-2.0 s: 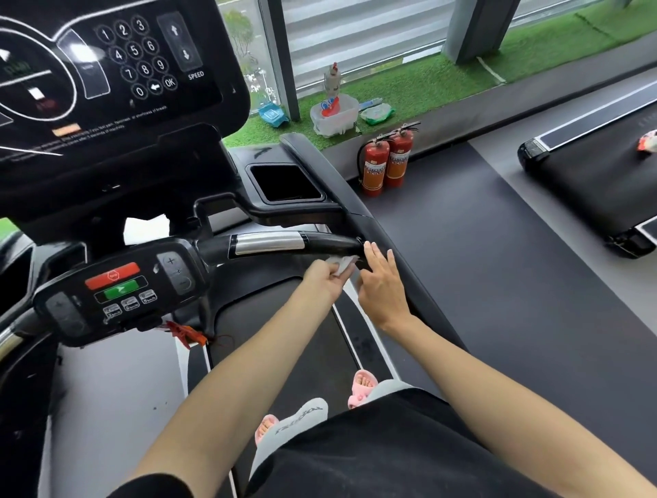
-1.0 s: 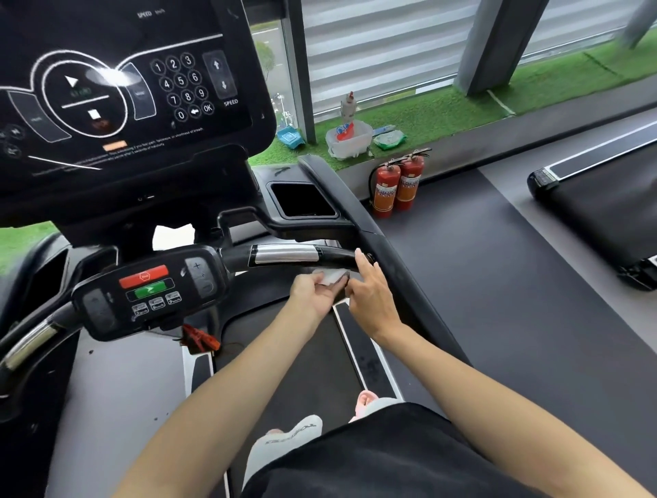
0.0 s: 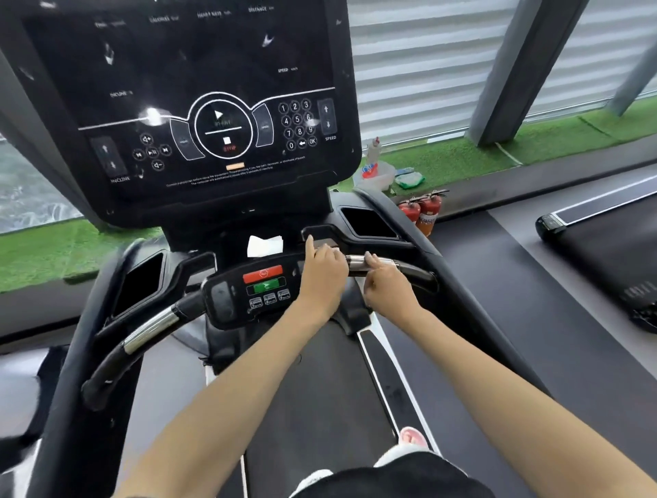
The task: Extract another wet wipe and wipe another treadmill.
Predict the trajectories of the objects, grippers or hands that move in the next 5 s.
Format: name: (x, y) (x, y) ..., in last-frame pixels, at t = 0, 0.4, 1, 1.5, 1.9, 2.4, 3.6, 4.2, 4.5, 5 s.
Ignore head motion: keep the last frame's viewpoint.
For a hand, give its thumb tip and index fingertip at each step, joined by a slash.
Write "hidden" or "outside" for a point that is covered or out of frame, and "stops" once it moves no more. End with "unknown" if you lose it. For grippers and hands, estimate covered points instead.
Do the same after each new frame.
white wet wipe: (333, 249) (334, 223) (334, 243) (334, 259) (333, 255) (371, 304) (400, 253) (392, 268) (358, 276) (334, 305)
left hand: (323, 293)/(327, 283) (317, 235)/(329, 227) (313, 263)/(320, 248) (324, 292)/(321, 269) (324, 276)/(336, 253) (363, 303)/(371, 289) (413, 285)/(406, 291) (391, 292)/(396, 277) (348, 294)/(359, 276) (323, 354)/(329, 310)
right hand: (372, 279)/(371, 287) (379, 297)/(379, 304) (383, 287)/(378, 293) (380, 294)/(375, 292) (379, 291)/(376, 289) (381, 286)/(381, 291) (428, 293)/(415, 283) (415, 292)/(405, 296) (419, 291)/(412, 301) (397, 297)/(401, 307)

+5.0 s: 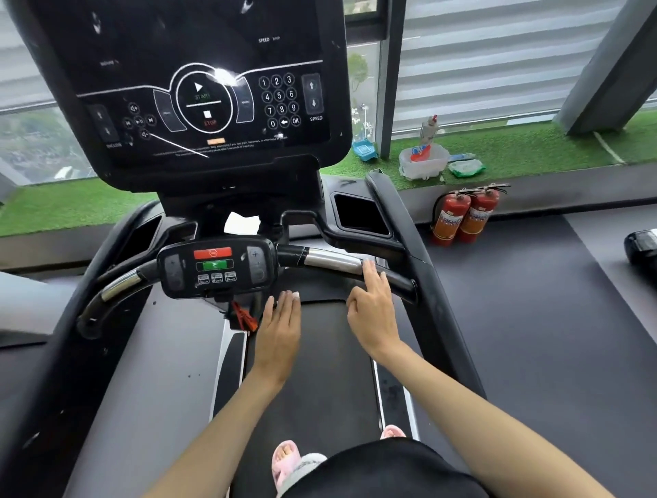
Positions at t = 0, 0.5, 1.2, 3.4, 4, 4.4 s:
white wet wipe: (294, 296) (215, 316) (85, 313) (71, 328) (58, 328) (83, 348)
left hand: (271, 341)/(285, 300) (202, 323)/(216, 305) (78, 326)/(85, 311) (74, 332)/(80, 322) (77, 342)/(62, 338) (77, 357)/(88, 345)
right hand: (356, 301)/(354, 313) (258, 294)/(255, 307) (123, 309)/(108, 279) (135, 311)/(128, 284) (132, 314)/(127, 285) (140, 316)/(127, 286)

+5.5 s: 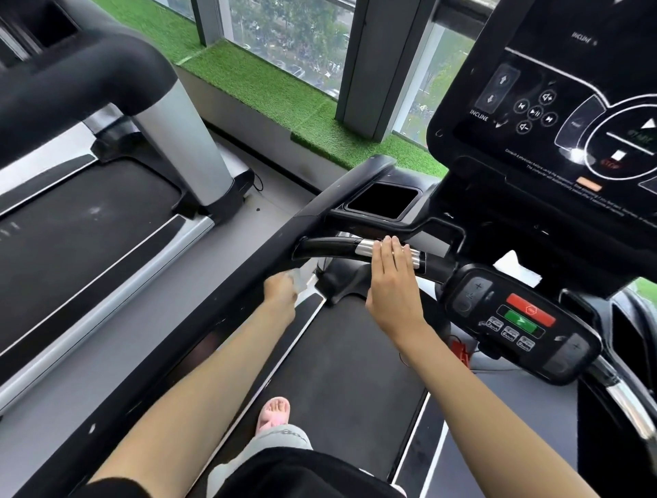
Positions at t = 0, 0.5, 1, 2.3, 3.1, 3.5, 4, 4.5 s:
white wet wipe: (301, 276) (336, 270) (313, 268) (362, 233) (367, 268) (328, 228) (446, 251) (377, 219)
left hand: (303, 279)/(302, 275) (322, 277)/(333, 272) (297, 266)/(307, 269) (345, 251)/(359, 226) (364, 271)/(379, 271) (325, 241)/(329, 223) (432, 251)/(440, 253) (363, 232)/(374, 217)
right hand: (383, 293)/(384, 251) (384, 289)/(384, 250) (383, 286)/(385, 248) (425, 303)/(425, 263) (425, 312)/(422, 264) (441, 314)/(445, 276) (444, 311)/(475, 262) (440, 309)/(476, 259)

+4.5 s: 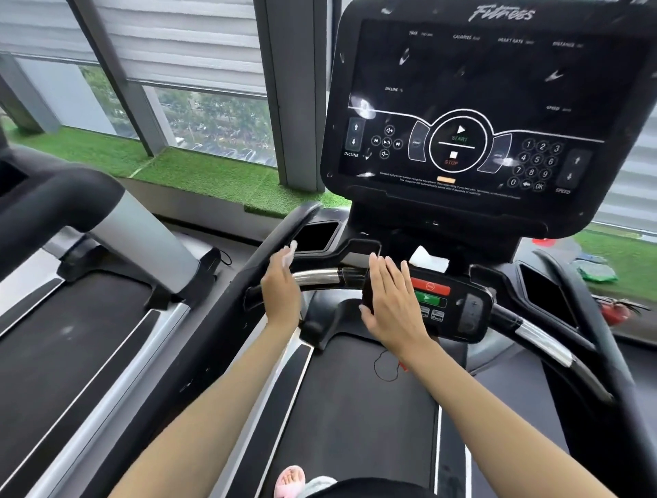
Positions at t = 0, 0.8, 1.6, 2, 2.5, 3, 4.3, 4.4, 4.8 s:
white wet wipe: (291, 253) (340, 318) (306, 293) (231, 263) (353, 276) (385, 269) (395, 279) (387, 268) (430, 305)
left hand: (281, 266)/(289, 252) (331, 320)/(338, 313) (295, 282)/(303, 285) (229, 274)/(231, 260) (349, 278)/(362, 268) (377, 253)/(389, 249) (383, 294)/(394, 278) (385, 287)/(391, 272) (415, 306)/(423, 300)
right hand: (366, 311)/(376, 260) (368, 310)/(378, 264) (367, 307)/(373, 269) (366, 312)/(367, 274) (369, 305)/(370, 266) (407, 265)/(402, 260) (471, 308)/(483, 282) (471, 308)/(483, 282) (448, 313)/(486, 283)

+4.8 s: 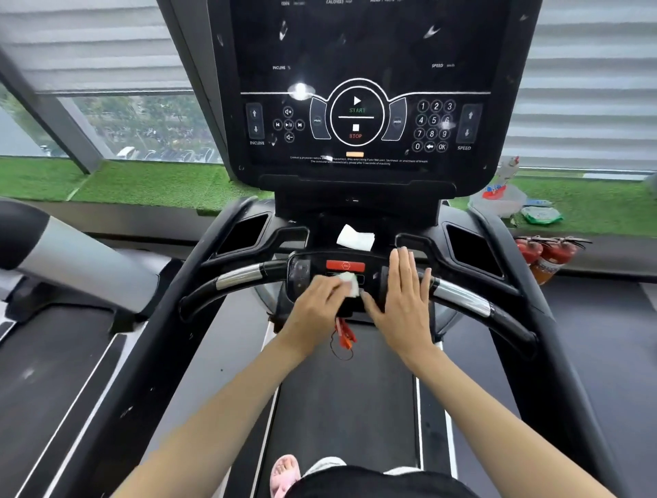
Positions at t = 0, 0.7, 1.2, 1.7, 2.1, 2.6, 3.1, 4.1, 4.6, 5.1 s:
white wet wipe: (348, 283) (327, 296) (319, 304) (340, 269) (333, 262) (381, 290) (368, 270) (401, 283) (398, 299) (351, 292)
left hand: (333, 287)/(342, 280) (306, 295)/(323, 293) (306, 307)/(321, 305) (326, 281)/(336, 262) (324, 286)/(332, 258) (372, 298)/(382, 281) (356, 284)/(369, 269) (392, 294)/(401, 275) (381, 313)/(397, 292) (337, 304)/(346, 286)
right hand: (366, 288)/(398, 252) (351, 308)/(400, 249) (350, 309)/(398, 251) (372, 316)/(397, 252) (373, 316)/(404, 245) (379, 311)/(404, 246) (378, 315)/(402, 246) (392, 307)/(426, 247) (396, 308)/(423, 247) (388, 311)/(414, 250)

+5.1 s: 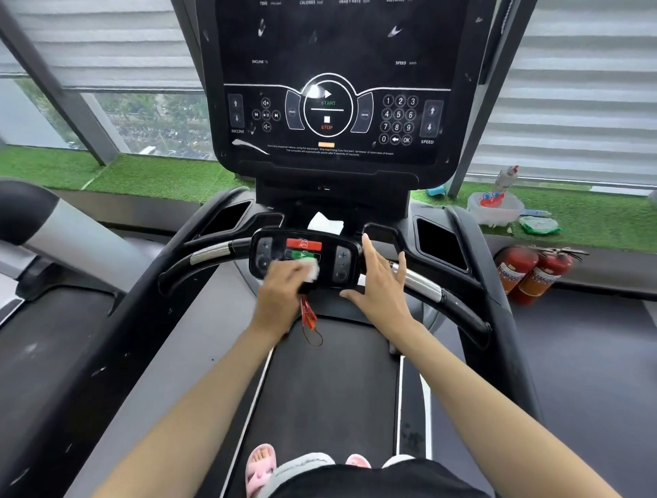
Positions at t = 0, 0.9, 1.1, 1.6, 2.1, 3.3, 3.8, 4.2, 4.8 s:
white wet wipe: (309, 269) (275, 239) (314, 237) (338, 284) (192, 241) (262, 206) (271, 208) (265, 205) (281, 204)
left hand: (295, 279)/(305, 264) (270, 265)/(276, 236) (312, 261)/(317, 239) (314, 292)/(336, 274) (192, 238)/(200, 261) (247, 214)/(259, 210) (261, 213)/(273, 206) (259, 214)/(271, 207) (280, 213)/(289, 201)
right hand: (341, 289)/(367, 232) (342, 292)/(370, 228) (353, 291)/(376, 228) (376, 296)/(373, 231) (352, 270)/(338, 223) (281, 218)/(283, 212) (292, 218)/(285, 199) stops

